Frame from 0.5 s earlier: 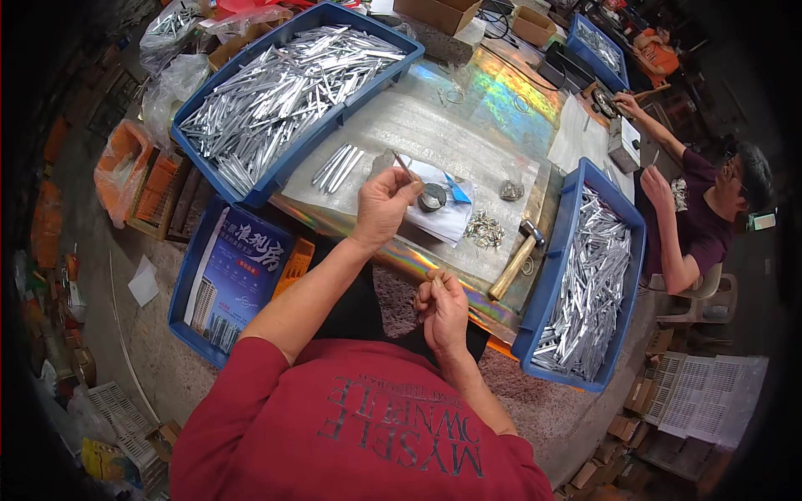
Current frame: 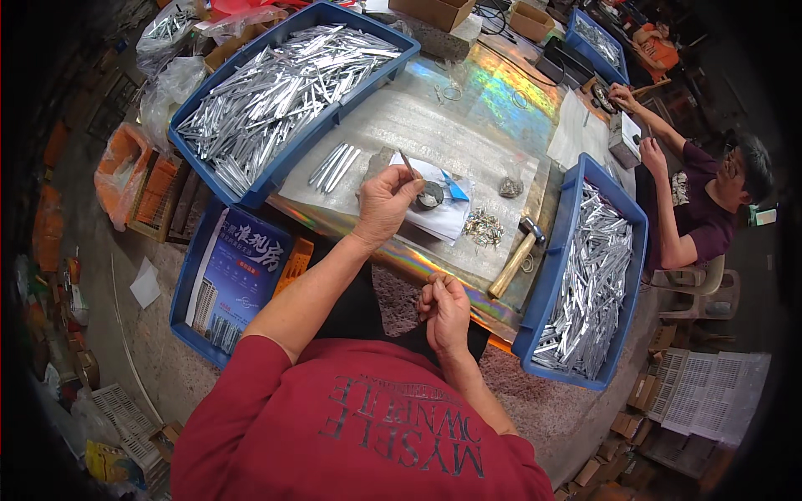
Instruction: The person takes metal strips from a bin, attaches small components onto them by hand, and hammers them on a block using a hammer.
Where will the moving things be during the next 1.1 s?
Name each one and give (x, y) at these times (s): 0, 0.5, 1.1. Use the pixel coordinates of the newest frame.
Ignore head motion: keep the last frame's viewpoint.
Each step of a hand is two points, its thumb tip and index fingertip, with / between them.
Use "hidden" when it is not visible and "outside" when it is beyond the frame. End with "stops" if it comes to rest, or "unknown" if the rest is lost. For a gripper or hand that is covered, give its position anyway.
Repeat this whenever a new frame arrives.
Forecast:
thin silver metal strip: (410, 168) (436, 184) (430, 195)
small metal component: (432, 278) (467, 222) (421, 204)
left hand: (420, 183)/(420, 181) (433, 193)/(432, 185) (430, 189)/(429, 186)
right hand: (441, 278)/(433, 279) (469, 228)/(465, 222) (423, 226)/(425, 202)

